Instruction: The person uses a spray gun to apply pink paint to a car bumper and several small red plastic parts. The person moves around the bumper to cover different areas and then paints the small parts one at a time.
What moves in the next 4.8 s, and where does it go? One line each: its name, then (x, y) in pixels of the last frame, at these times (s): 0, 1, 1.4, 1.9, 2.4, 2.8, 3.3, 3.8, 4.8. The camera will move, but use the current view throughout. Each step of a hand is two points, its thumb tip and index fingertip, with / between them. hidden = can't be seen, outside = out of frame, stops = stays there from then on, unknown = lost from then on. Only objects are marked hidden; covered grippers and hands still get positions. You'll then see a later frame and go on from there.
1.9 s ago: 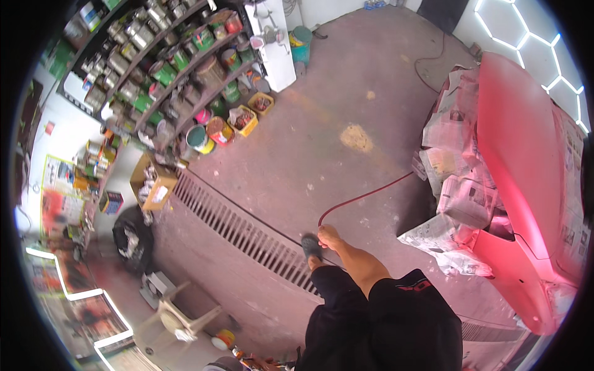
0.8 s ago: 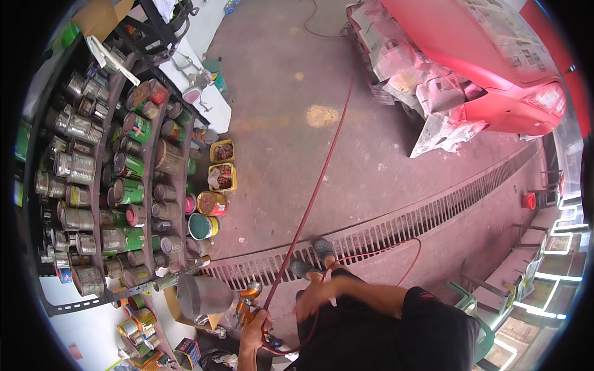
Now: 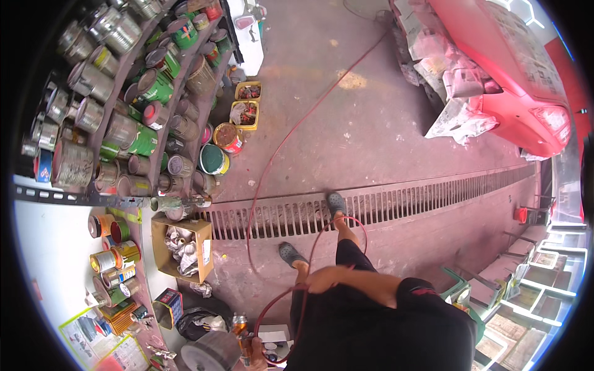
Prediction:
orange spray gun with grey cup: (232, 341) (320, 279) (427, 210) (514, 196) (526, 179) (545, 181) (557, 195) (564, 203) (568, 193)
red air hose: (283, 293) (458, 330) (456, 261) (496, 260) (525, 222) (546, 165) (554, 166) hidden hidden
left hand: (256, 338)/(251, 335) (344, 285)/(339, 282) (430, 230)/(420, 216) (511, 211)/(506, 203) (525, 194)/(519, 194) (543, 195)/(539, 186) (541, 196)/(546, 187) (550, 198)/(556, 199) (548, 187)/(547, 185)
right hand: (315, 283)/(319, 282) (518, 316)/(513, 316) (487, 243)/(485, 242) (481, 268)/(472, 271) (518, 218)/(517, 215) (539, 183)/(542, 182) (557, 190)/(554, 187) (563, 199)/(560, 197) (567, 190)/(565, 189)

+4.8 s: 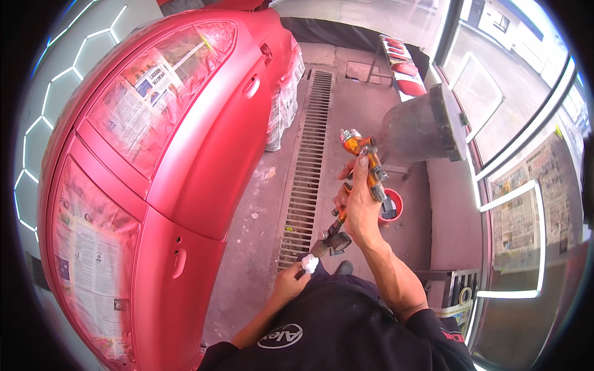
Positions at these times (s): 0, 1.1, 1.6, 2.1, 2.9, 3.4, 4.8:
orange spray gun with grey cup: (382, 148) (309, 33) (292, 43) (295, 38) (302, 40) (308, 41) (318, 32)
red air hose: hidden (327, 171) (361, 169) (349, 152) (343, 152) (358, 149) (310, 55)
left hand: (311, 274)/(304, 264) (323, 206)/(334, 215) (378, 191)/(381, 196) (368, 164)/(375, 170) (367, 164)/(372, 172) (361, 162)/(364, 166) (292, 53)/(280, 46)
right hand: (364, 160)/(349, 166) (307, 37)/(305, 45) (293, 44)/(291, 53) (293, 42)/(292, 50) (299, 43)/(297, 51) (308, 43)/(307, 51) (317, 34)/(317, 42)

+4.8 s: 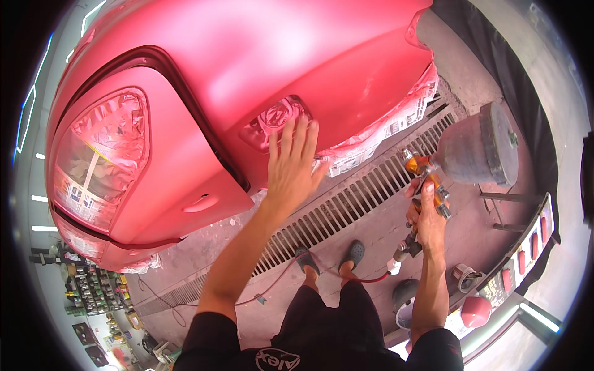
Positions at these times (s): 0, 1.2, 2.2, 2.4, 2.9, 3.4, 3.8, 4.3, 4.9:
orange spray gun with grey cup: (444, 169) (457, 203) (452, 200) (458, 193) (458, 181) stops
red air hose: (290, 266) (319, 254) (325, 250) (327, 247) (325, 241) stops
left hand: (329, 165)/(313, 127) (313, 88)/(312, 64) (315, 79)/(315, 56) (317, 77)/(316, 53) (309, 84)/(306, 67) (314, 64)/(310, 54) (315, 65)/(310, 57) stops
right hand: (430, 181)/(413, 185) (444, 215)/(429, 214) (439, 209)/(426, 207) (445, 204)/(432, 204) (448, 193)/(434, 192) stops

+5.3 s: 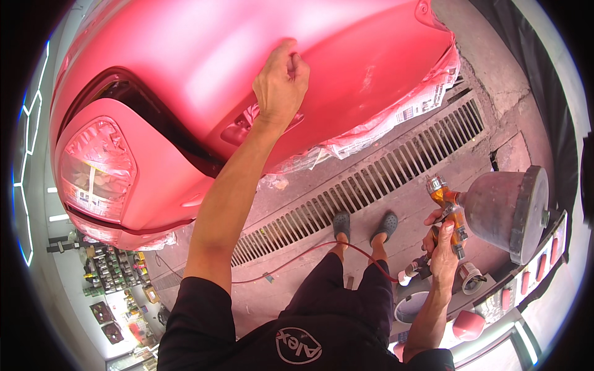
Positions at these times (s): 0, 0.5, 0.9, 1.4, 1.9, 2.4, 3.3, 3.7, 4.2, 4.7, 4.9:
orange spray gun with grey cup: (466, 204) (468, 205) (468, 206) (462, 207) (465, 210) (466, 205) (448, 200) (415, 209) (459, 162) (407, 194) (381, 211)
red air hose: (306, 251) (307, 250) (304, 249) (302, 247) (306, 246) (306, 244) (324, 241) (318, 247) (332, 241) (323, 245) (321, 247)
left hand: (298, 57)/(293, 44) (298, 65)/(291, 45) (297, 78)/(289, 51) (300, 63)/(297, 38) (291, 37)/(284, 39) (288, 40)/(282, 39) (344, 166)/(357, 153) (341, 275)/(335, 276) (314, 281)/(306, 283) unknown
right hand: (451, 221)/(437, 214) (452, 221)/(439, 211) (453, 221)/(440, 211) (444, 223)/(434, 210) (449, 226)/(436, 217) (449, 220)/(437, 212) (425, 209)/(415, 206) (402, 221)/(409, 216) (437, 170)/(432, 180) (392, 197)/(397, 187) (379, 212)/(383, 194)

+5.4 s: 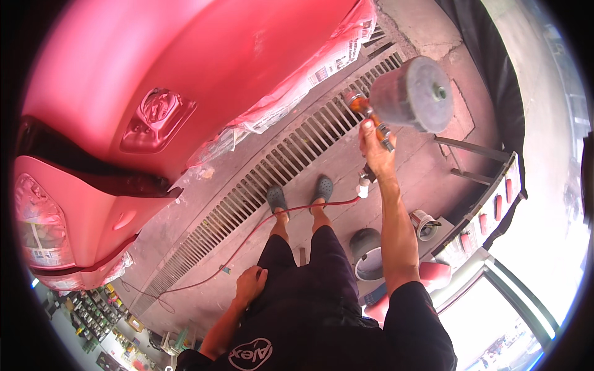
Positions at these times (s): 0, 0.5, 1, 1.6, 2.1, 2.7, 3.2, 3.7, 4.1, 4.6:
orange spray gun with grey cup: (387, 104) (406, 74) (408, 63) (416, 56) (412, 56) (386, 124) (376, 119) (350, 127) (395, 84) (377, 123)
red air hose: (256, 228) (264, 235) (299, 223) (326, 211) (322, 212) (271, 220) (242, 236) (222, 247) (228, 249) (216, 260)
left hand: (266, 271)/(261, 271) (411, 300)/(458, 279) (423, 295)/(454, 276) (367, 250)/(411, 223) (332, 238)/(359, 219) (346, 251)/(360, 226) (321, 268)/(336, 240) (309, 273)/(323, 245) (306, 274)/(318, 247) (302, 277)/(313, 249)
right hand: (365, 121)/(360, 128) (396, 87)/(378, 93) (403, 69)/(387, 83) (415, 59)/(394, 72) (410, 57)/(391, 70) (359, 128)/(355, 128) (347, 142)/(345, 145) (320, 159)/(319, 159) (359, 116)/(353, 129) (334, 145)/(335, 151)

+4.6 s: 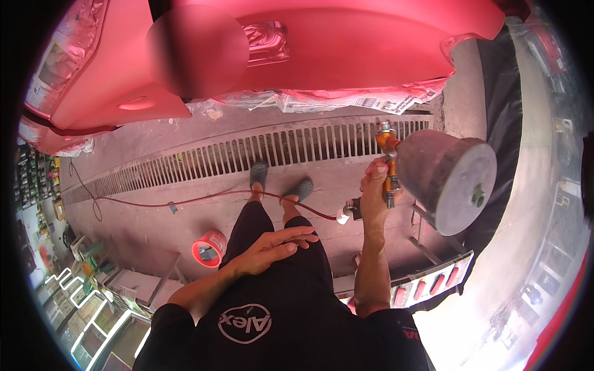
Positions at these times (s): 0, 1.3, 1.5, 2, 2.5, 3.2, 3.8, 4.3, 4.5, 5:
orange spray gun with grey cup: (415, 169) (385, 179) (370, 181) (227, 134) (242, 110) (429, 166) (452, 157) (431, 158) (396, 157) (391, 169)
red air hose: (223, 194) (245, 201) (238, 193) (176, 201) (145, 208) (146, 214) (218, 206) stops
left hand: (294, 247)/(312, 229) (279, 83)/(281, 62) (268, 111)/(263, 103) (209, 202)/(203, 204) (192, 198)/(186, 200) (195, 210)/(189, 210) (216, 220)/(211, 219) (223, 225)/(218, 224) (223, 227)/(219, 226) (222, 231)/(218, 228)
right hand: (382, 164)/(373, 168) (347, 178)/(351, 166) (330, 173)/(335, 163) (249, 156)/(268, 137) (238, 147)/(255, 138) (404, 166)/(387, 152) (432, 158)/(411, 155) (401, 153)/(393, 155) (368, 163)/(365, 161) (362, 169)/(360, 168)

